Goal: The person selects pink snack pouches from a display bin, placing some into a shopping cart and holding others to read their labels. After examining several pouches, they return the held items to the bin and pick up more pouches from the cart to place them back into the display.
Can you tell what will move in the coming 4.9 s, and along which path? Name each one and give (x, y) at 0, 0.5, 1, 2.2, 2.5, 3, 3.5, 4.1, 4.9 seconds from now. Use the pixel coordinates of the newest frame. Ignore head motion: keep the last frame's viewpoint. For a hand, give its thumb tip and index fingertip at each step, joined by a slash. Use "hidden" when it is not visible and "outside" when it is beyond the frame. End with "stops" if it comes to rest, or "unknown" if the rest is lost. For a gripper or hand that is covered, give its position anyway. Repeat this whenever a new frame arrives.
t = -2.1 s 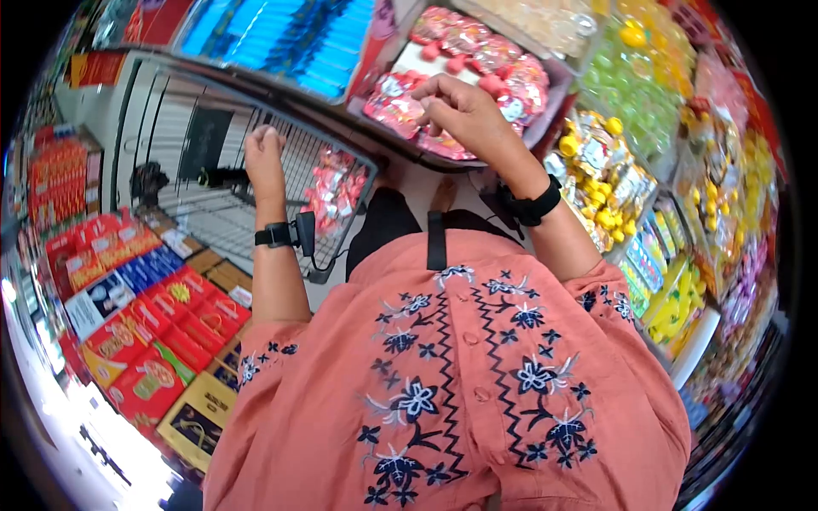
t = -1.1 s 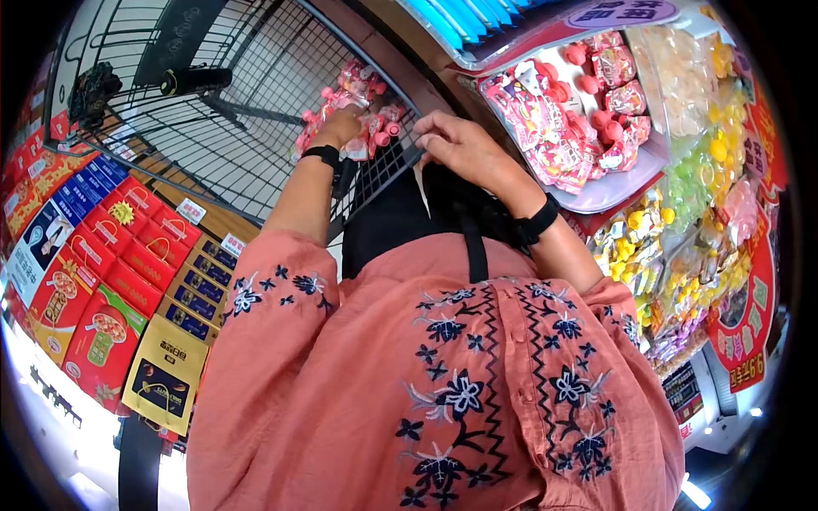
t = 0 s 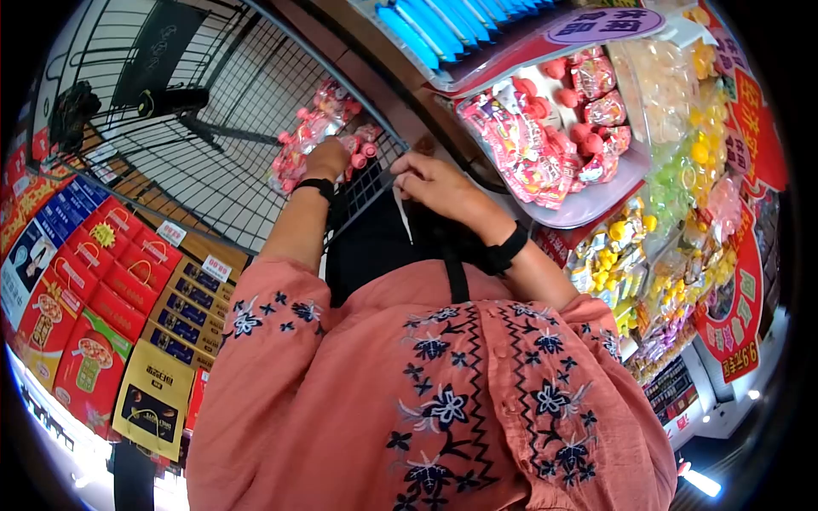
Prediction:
pink Hello Kitty spouted pouch: hidden (317, 135) (321, 168) (536, 224) (541, 221) (601, 122) (571, 86) (549, 73) (557, 73)
left hand: (344, 150)/(332, 144) (335, 159)/(323, 157) (286, 193)/(293, 191) (561, 185)/(550, 159) (574, 188)/(564, 164) (574, 161)/(541, 133) (544, 146)/(521, 129) (548, 147)/(526, 132) (508, 146)/(492, 133)
right hand: (400, 180)/(396, 176) (394, 181)/(390, 177) (410, 169)/(395, 155) (576, 212)/(554, 214) (570, 208)/(554, 209) (612, 136)/(606, 136) (581, 100)/(577, 100) (561, 85)/(560, 89) (612, 116)/(618, 103)

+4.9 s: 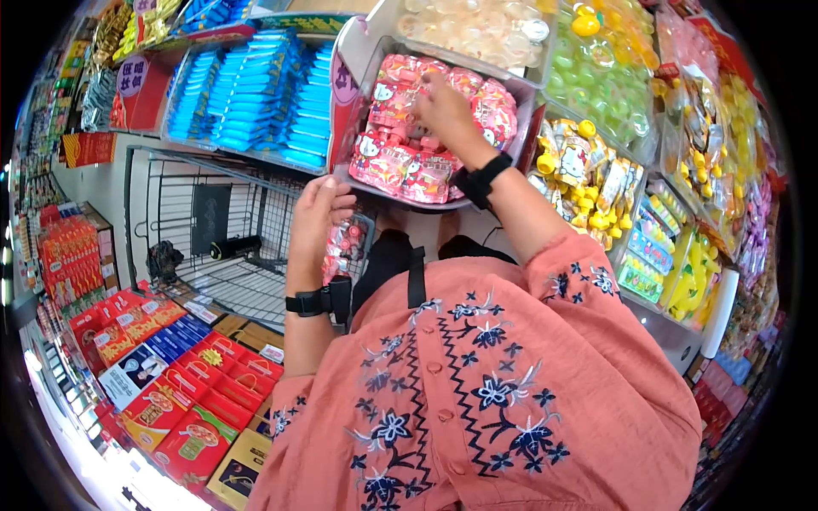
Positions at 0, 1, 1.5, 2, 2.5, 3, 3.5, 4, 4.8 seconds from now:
pink Hello Kitty spouted pouch: hidden (327, 239) (327, 238) (297, 248) (309, 220) (334, 207) (333, 200) (323, 189) (364, 160)
left hand: (330, 181)/(339, 179) (332, 250)/(333, 253) (344, 235)/(341, 244) (284, 258)/(294, 256) (258, 233)/(283, 230) (289, 213)/(308, 205) (288, 205)/(308, 202) (293, 214)/(313, 216) (323, 191)/(330, 179)
right hand: (422, 95)/(425, 81) (327, 232)/(330, 231) (332, 234)/(335, 236) (316, 247)/(294, 228) (322, 235)/(306, 212) (339, 219)/(334, 215) (343, 218)/(349, 221) (351, 197)/(353, 208) (380, 188)/(394, 184)

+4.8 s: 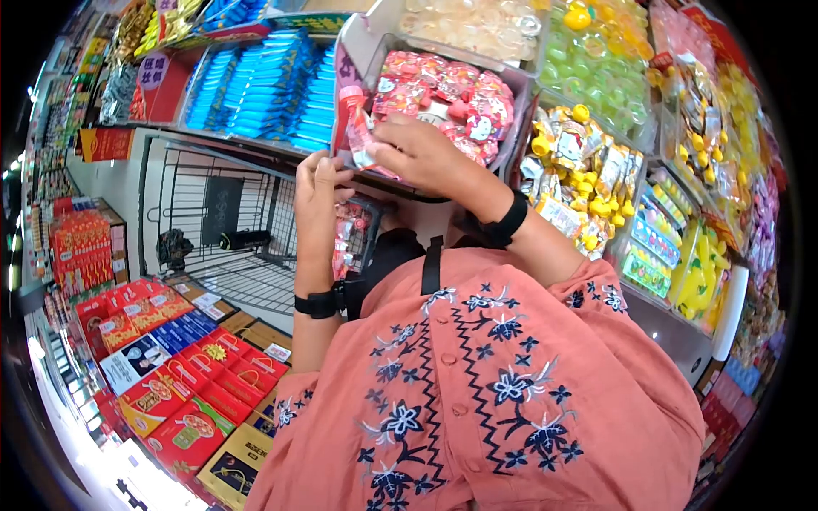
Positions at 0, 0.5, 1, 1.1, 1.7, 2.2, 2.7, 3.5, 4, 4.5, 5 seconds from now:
pink Hello Kitty spouted pouch: (362, 135) (408, 115) (422, 101) (426, 104) (433, 107) (434, 103) (421, 101) stops
pink Hello Kitty spouted pouch: hidden hidden hidden hidden hidden hidden hidden (331, 264) (311, 261) (279, 225) (321, 142)
left hand: (320, 157)/(330, 152) (399, 112)/(410, 117) (421, 84)/(420, 90) (423, 85)/(420, 91) (429, 113)/(423, 87) (436, 102)/(433, 81) (274, 218)/(273, 216) (335, 272)/(328, 271) (313, 269)/(314, 275) (240, 222)/(259, 223) (309, 172)/(320, 178)
right hand: (372, 152)/(386, 151) (404, 158)/(407, 149) (471, 131)/(473, 132) (469, 131)/(470, 132) (465, 134)/(468, 136) (461, 127)/(461, 129) (363, 180)/(354, 176) (337, 230)/(338, 227) (332, 229)/(332, 227) (284, 200)/(288, 205) (349, 124)/(337, 133)

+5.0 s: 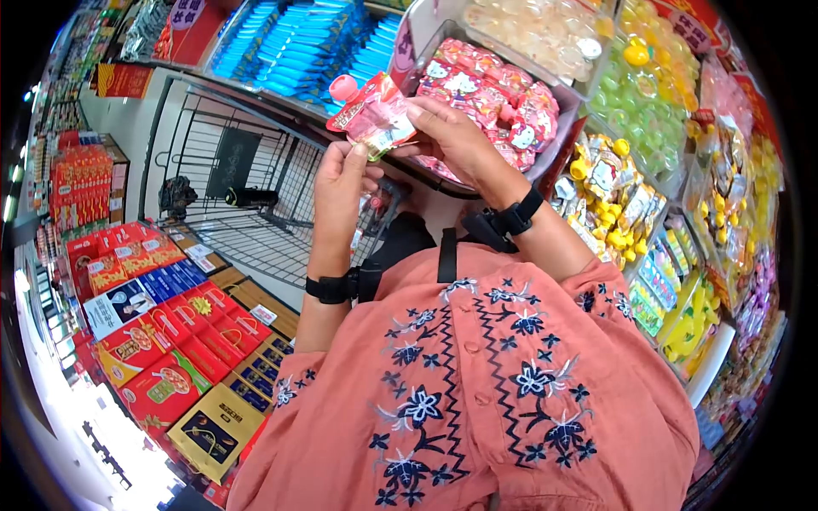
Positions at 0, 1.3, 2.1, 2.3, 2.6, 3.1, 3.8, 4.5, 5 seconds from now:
pink Hello Kitty spouted pouch: (377, 116) (404, 114) (409, 149) (404, 164) (411, 168) (430, 124) (449, 147) (443, 152) (446, 123)
left hand: (358, 145)/(367, 153) (355, 132)/(373, 138) (360, 128)/(379, 127) (363, 120)/(383, 131) (363, 128)/(385, 130) (403, 119)/(426, 118) (422, 118)/(432, 128) (414, 123)/(427, 133) (412, 105)/(425, 113)
right hand: (413, 105)/(394, 110) (447, 111)/(442, 124) (450, 142)/(452, 152) (439, 157)/(445, 166) (441, 160)/(448, 173) (425, 173)/(427, 165) (472, 143)/(474, 151) (466, 147)/(461, 157) (561, 112)/(549, 114)

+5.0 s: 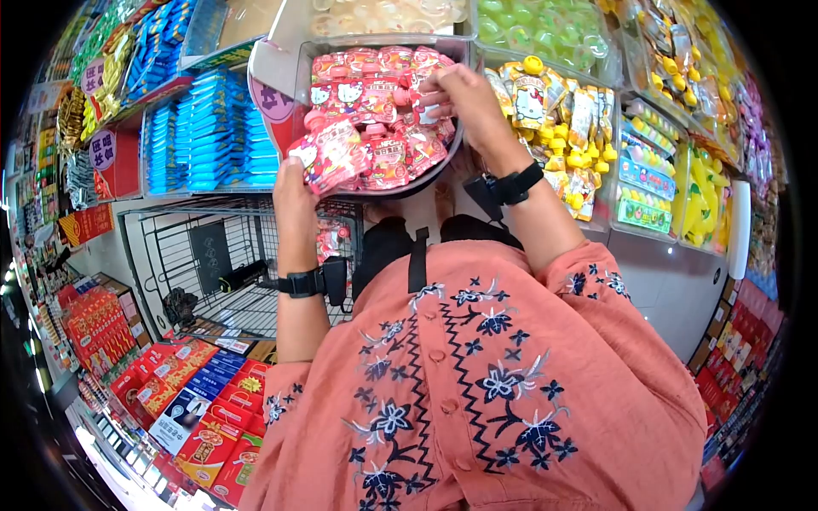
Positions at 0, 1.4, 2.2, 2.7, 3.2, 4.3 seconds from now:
pink Hello Kitty spouted pouch: (330, 156) (417, 135) (421, 93) (437, 72) stops
left hand: (293, 157)/(310, 155) (407, 148)/(403, 161) (399, 80)/(405, 88) (416, 78)/(416, 64) (414, 90)/(421, 74) (288, 275)/(291, 272)
right hand: (438, 72)/(429, 81) (438, 103)/(434, 100) (464, 92)/(458, 88) (457, 112)/(454, 109) (467, 91)/(462, 91) (307, 194)/(304, 191)

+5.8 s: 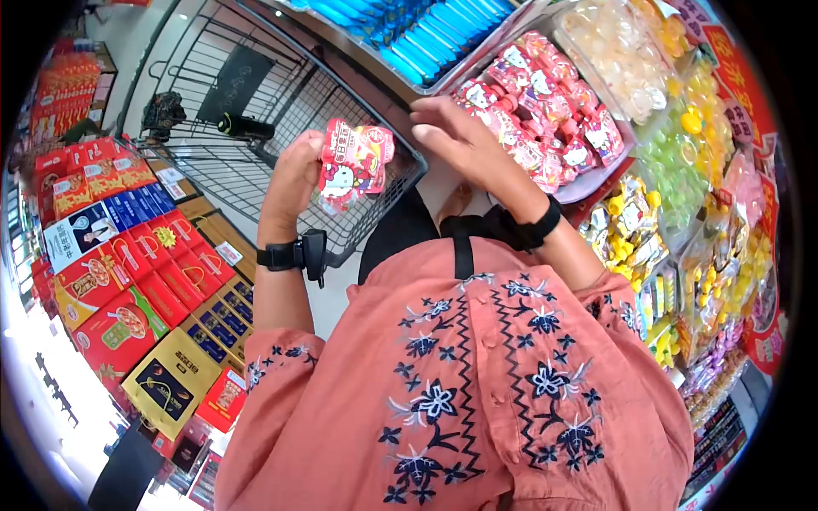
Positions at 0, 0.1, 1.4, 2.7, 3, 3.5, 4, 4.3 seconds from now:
pink Hello Kitty spouted pouch: (355, 160) (370, 159) (575, 119) (544, 179) (546, 169) (514, 171) (543, 104) (532, 83)
left hand: (318, 140)/(331, 142) (328, 126)/(344, 131) (559, 159)/(548, 169) (541, 141)/(528, 142) (538, 163)/(526, 170) (525, 134)/(514, 122) (505, 91)/(491, 79) (486, 107)/(475, 98)
right hand: (421, 129)/(417, 111) (414, 136)/(406, 125) (613, 144)/(599, 147) (570, 167)/(553, 147) (571, 156)/(563, 144) (541, 173)/(527, 167) (557, 113)/(548, 109) (540, 88)/(533, 91)

